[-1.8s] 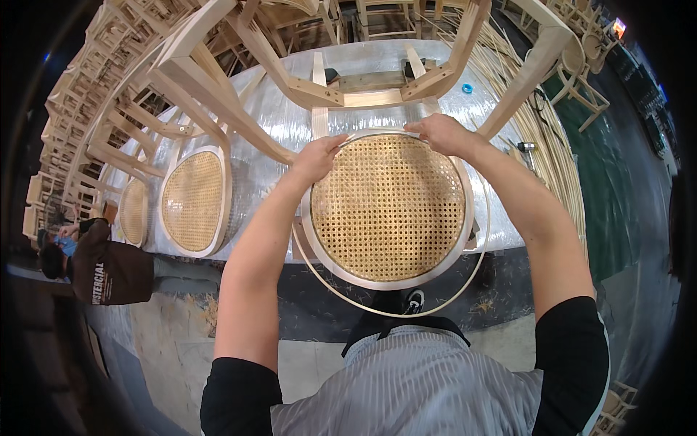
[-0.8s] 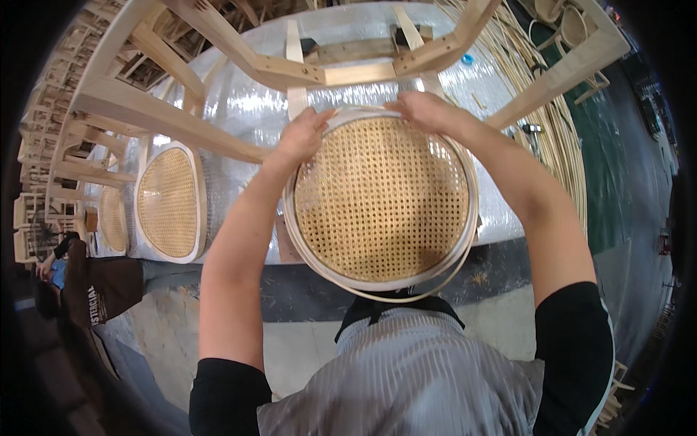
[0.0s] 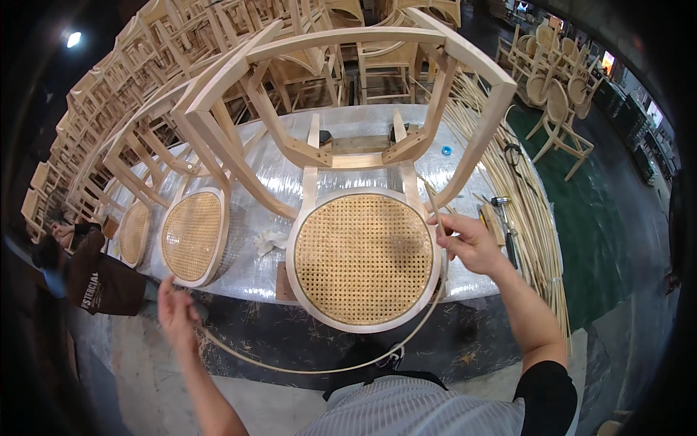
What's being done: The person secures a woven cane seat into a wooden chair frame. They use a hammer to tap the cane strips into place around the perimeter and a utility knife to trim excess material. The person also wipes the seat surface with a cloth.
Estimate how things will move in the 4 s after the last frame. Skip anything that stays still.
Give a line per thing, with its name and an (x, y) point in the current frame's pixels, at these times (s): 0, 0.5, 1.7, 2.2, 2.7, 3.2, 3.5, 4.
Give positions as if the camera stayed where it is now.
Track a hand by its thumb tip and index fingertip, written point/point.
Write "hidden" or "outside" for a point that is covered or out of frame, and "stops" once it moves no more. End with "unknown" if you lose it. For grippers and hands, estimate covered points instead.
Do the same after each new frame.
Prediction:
long thin cane spline strip: (346, 370) (347, 402) (291, 408) (294, 358) (311, 324) (297, 278) (304, 271) (310, 267)
flat wooden block: (492, 223) (492, 223) (492, 223) (492, 223) (492, 223) (487, 224) (472, 214) (459, 227)
left hand: (180, 291)/(171, 274) (150, 415)/(141, 413) (327, 373)/(334, 361) (325, 311)/(328, 296) (340, 290)/(349, 273) (294, 290)/(298, 273) (299, 283)/(304, 265) (305, 280)/(310, 262)
right hand: (438, 240)/(428, 221) (438, 301)/(441, 293) (383, 349)/(380, 340) (386, 268)/(381, 268) (402, 249)/(396, 240) (487, 240)/(495, 232) (470, 233)/(478, 220) (507, 248)/(513, 239)

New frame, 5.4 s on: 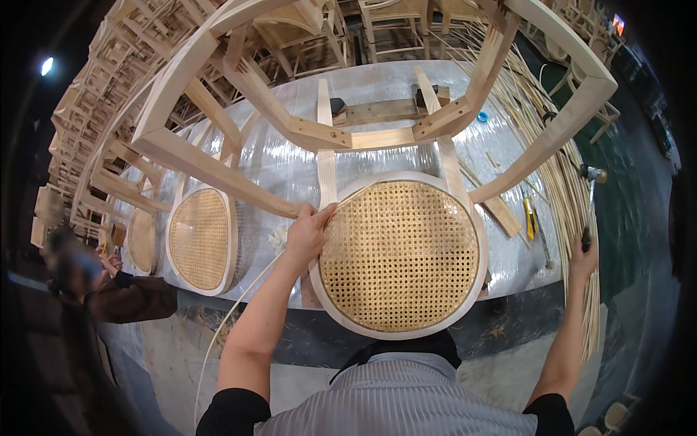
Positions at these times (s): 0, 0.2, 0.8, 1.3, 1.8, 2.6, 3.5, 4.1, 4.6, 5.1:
long thin cane spline strip: (267, 268) (264, 267) (275, 255) (286, 261) (273, 245) (274, 243) (273, 246) (271, 246) (256, 248) (260, 248)
mallet with black handle and yellow-black head: (590, 209) (529, 238) (518, 245) (504, 253) (504, 253) (504, 253) (504, 253) (504, 253) (504, 253) (508, 229)
left hand: (324, 221)/(334, 205) (323, 225)/(332, 207) (326, 222)/(344, 202) (333, 208)/(347, 185) (352, 201)/(372, 180) (347, 202)/(367, 187) (348, 199)/(368, 187) (351, 198)/(370, 186) (351, 203)/(374, 184) (350, 201)/(375, 183)
right hand: (577, 232)/(583, 233) (519, 256)/(524, 257) (420, 181)/(415, 175) (392, 175)/(391, 174) (388, 175)/(385, 174) (392, 147)/(386, 141) (436, 154)/(431, 148) (432, 160)/(428, 155) (411, 162)/(408, 158) (517, 246)/(517, 241)

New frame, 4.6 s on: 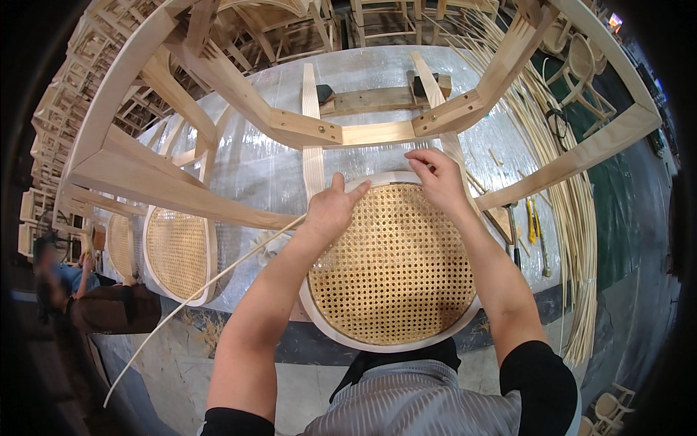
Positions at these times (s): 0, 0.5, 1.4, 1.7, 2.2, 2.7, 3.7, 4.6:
long thin cane spline strip: (240, 262) (245, 264) (222, 286) (208, 295) (198, 299) (191, 302) (194, 376) (194, 370)
mallet with black handle and yellow-black head: (514, 234) (515, 236) (475, 250) (416, 213) (408, 208) (401, 218) (387, 215) (378, 226)
left hand: (342, 206)/(369, 184) (342, 204)/(370, 183) (341, 206)/(368, 181) (344, 205)/(369, 181) (344, 204)/(370, 181) (339, 208)/(362, 181) (318, 230)/(332, 201) (320, 226)/(337, 200)
right hand: (413, 161)/(408, 156) (521, 252)/(522, 247) (480, 276)/(482, 261) (434, 239)/(435, 220) (432, 236)/(433, 217) (425, 235)/(425, 218) (412, 237)/(413, 215) (402, 243)/(402, 220)

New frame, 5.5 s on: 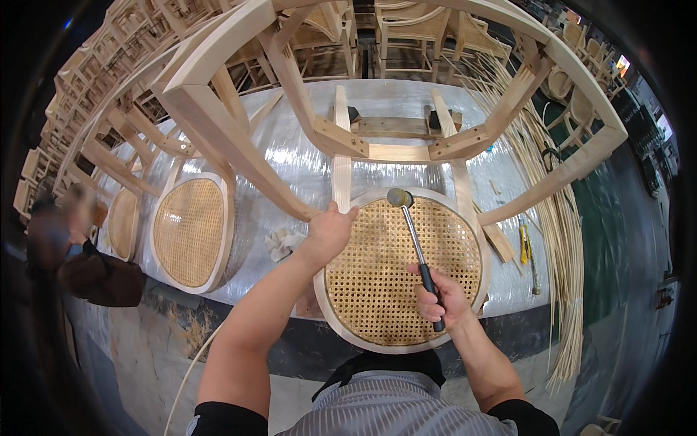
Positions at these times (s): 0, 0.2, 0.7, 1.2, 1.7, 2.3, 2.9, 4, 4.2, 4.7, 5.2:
long thin cane spline strip: (218, 329) (216, 331) (241, 300) (241, 300) (241, 300) (241, 300) (241, 300) (232, 299) (307, 275) (313, 275) (313, 259)
mallet with black handle and yellow-black head: (418, 253) (418, 263) (451, 293) (427, 289) (385, 293) (413, 304) (445, 308) (398, 234) (390, 230) (381, 230) (374, 238)
crumpled white cloth: (283, 243) (283, 243) (283, 243) (259, 236) (350, 255) (367, 241) hidden (259, 242) stops
left hand: (340, 228)/(355, 205) (336, 228)/(350, 205) (276, 250)/(273, 243) (259, 247)/(249, 230) (327, 244)/(338, 233) (358, 235)/(353, 228) (366, 195)/(375, 183) (298, 243)/(298, 226) (318, 266)/(323, 245) (322, 270)/(327, 248) (324, 269)/(330, 246)
right hand: (432, 268)/(407, 267) (435, 280)/(410, 280) (458, 309)/(441, 306) (436, 308)/(418, 304) (399, 318)/(382, 310) (428, 330)/(429, 311) (453, 335)/(456, 317) (404, 262)/(404, 249) (395, 260)/(395, 245) (391, 264)/(390, 246) (388, 266)/(389, 246)

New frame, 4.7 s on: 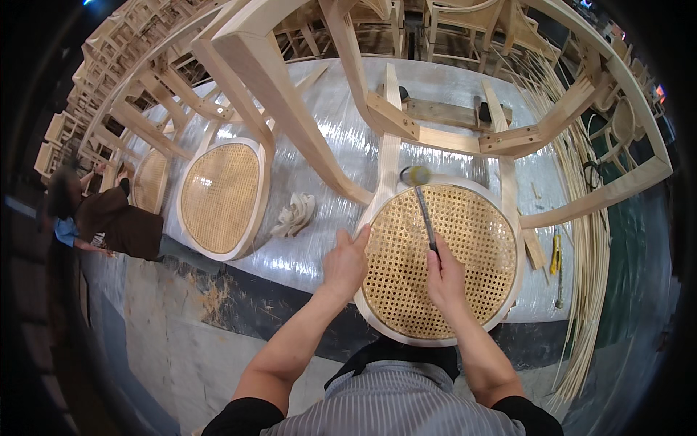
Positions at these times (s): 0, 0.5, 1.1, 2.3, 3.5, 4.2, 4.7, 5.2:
long thin cane spline strip: (354, 256) (357, 240) (357, 242) (356, 249) (348, 279) (362, 309) (360, 317) (369, 327)
mallet with black handle and yellow-black head: (426, 218) (417, 225) (414, 230) (412, 240) (406, 250) (410, 243) (404, 225) (409, 241)
left hand: (359, 250)/(366, 228) (361, 249)/(370, 226) (361, 253)/(370, 228) (361, 264)/(369, 236) (366, 289)/(366, 255) (369, 293)/(363, 267) (369, 292)/(363, 264) (378, 307)/(367, 279)
right hand: (430, 254)/(432, 235) (427, 256)/(431, 236) (423, 263)/(425, 242) (420, 271)/(421, 248) (425, 276)/(419, 254) (434, 257)/(418, 240) (435, 236)/(419, 221) (434, 246)/(416, 235)

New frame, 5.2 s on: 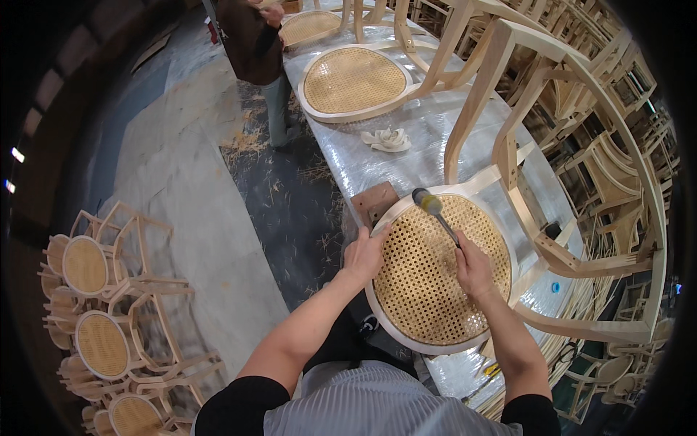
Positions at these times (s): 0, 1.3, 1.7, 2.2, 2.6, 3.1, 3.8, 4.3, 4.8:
long thin cane spline strip: (381, 233) (377, 248) (373, 266) (375, 268) (301, 335) (286, 178) (452, 303) (448, 312) (442, 349)
mallet with black handle and yellow-black head: (446, 227) (433, 229) (429, 233) (428, 238) (426, 242) (432, 249) (388, 369) (329, 330) (348, 264)
left hand: (373, 250)/(388, 225) (374, 264)/(385, 238) (375, 281)/(379, 254) (377, 280)/(379, 255) (345, 300)/(353, 284) (356, 292)/(354, 289) (400, 297)/(405, 294) (397, 303)/(401, 300) (388, 299)/(397, 314)
right hand: (457, 247)/(455, 227) (452, 248)/(443, 228) (450, 249)/(441, 230) (449, 253)/(438, 235) (446, 256)/(438, 240) (446, 270)/(443, 253) (362, 377)/(377, 375) (309, 337)/(325, 337) (325, 266)/(343, 273)

